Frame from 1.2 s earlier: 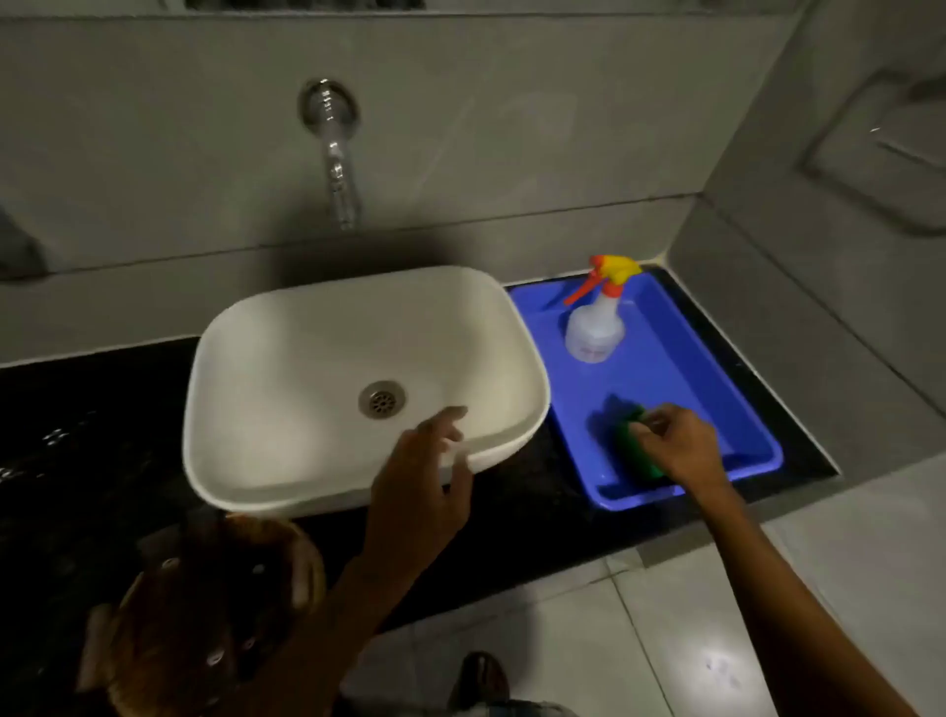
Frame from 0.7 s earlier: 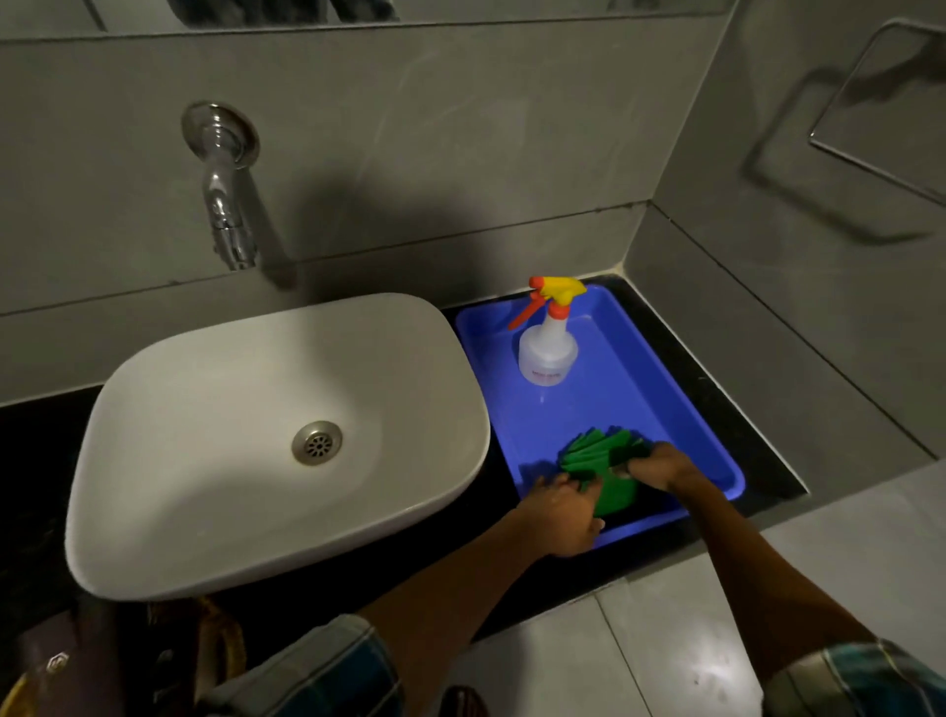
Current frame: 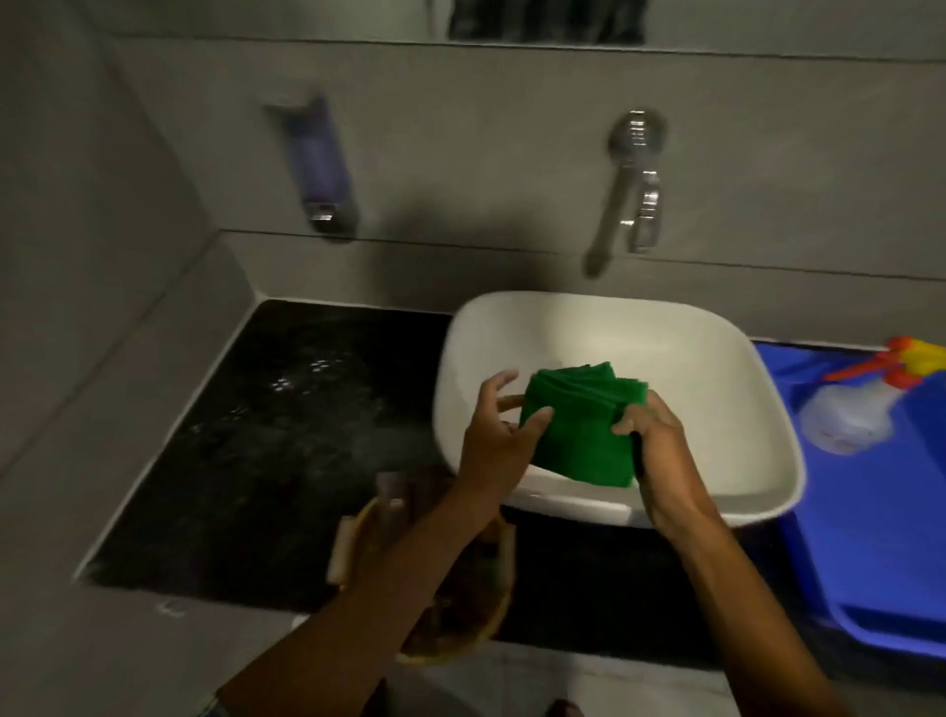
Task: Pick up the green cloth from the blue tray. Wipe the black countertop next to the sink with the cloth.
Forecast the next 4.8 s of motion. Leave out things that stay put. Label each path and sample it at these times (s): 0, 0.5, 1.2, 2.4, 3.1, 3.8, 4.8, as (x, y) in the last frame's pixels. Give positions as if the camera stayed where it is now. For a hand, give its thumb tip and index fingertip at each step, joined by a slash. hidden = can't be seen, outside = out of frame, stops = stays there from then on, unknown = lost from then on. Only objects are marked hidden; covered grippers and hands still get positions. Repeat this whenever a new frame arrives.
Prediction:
green cloth: (585, 424) (189, 458) (267, 373) (300, 321) (248, 364) (267, 460) (317, 355)
left hand: (550, 411)/(523, 373) (191, 447)/(175, 423) (301, 394)/(293, 363) (320, 340)/(321, 317) (279, 392)/(279, 371) (246, 419)/(254, 396) (262, 415)/(265, 396)
right hand: (611, 430)/(596, 404) (288, 418)/(308, 407) (377, 376)/(408, 363) (384, 377)/(410, 363) (388, 385)/(406, 359) (267, 493)/(274, 449) (318, 376)/(337, 349)

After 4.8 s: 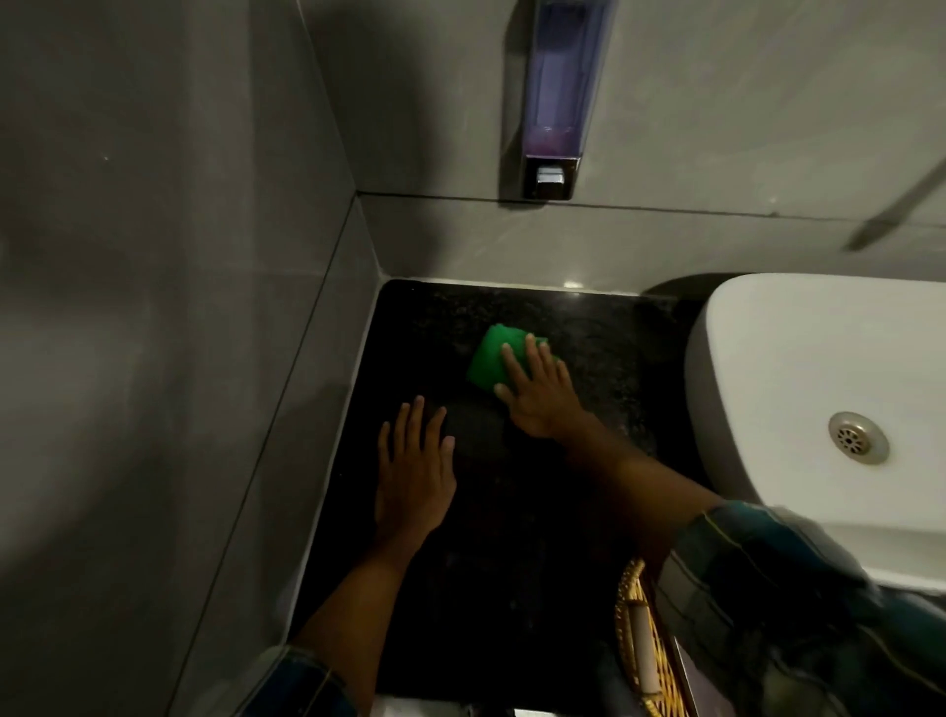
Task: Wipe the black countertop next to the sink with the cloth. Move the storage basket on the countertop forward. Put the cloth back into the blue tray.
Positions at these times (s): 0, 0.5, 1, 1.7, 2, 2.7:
green cloth: (506, 361) (526, 378) (526, 378) (526, 378) (534, 369) outside
round wicker basket with toiletries: (659, 650) (659, 650) (706, 645) (521, 540) (532, 537) (532, 537)
left hand: (447, 440)/(437, 411) (576, 540)/(580, 521) (617, 590)/(600, 532) (459, 405)/(451, 392) (518, 341)/(493, 343) outside
right hand: (502, 385)/(513, 346) (786, 569)/(749, 535) (822, 643)/(828, 610) (622, 502)/(632, 477) (697, 510)/(701, 483) outside

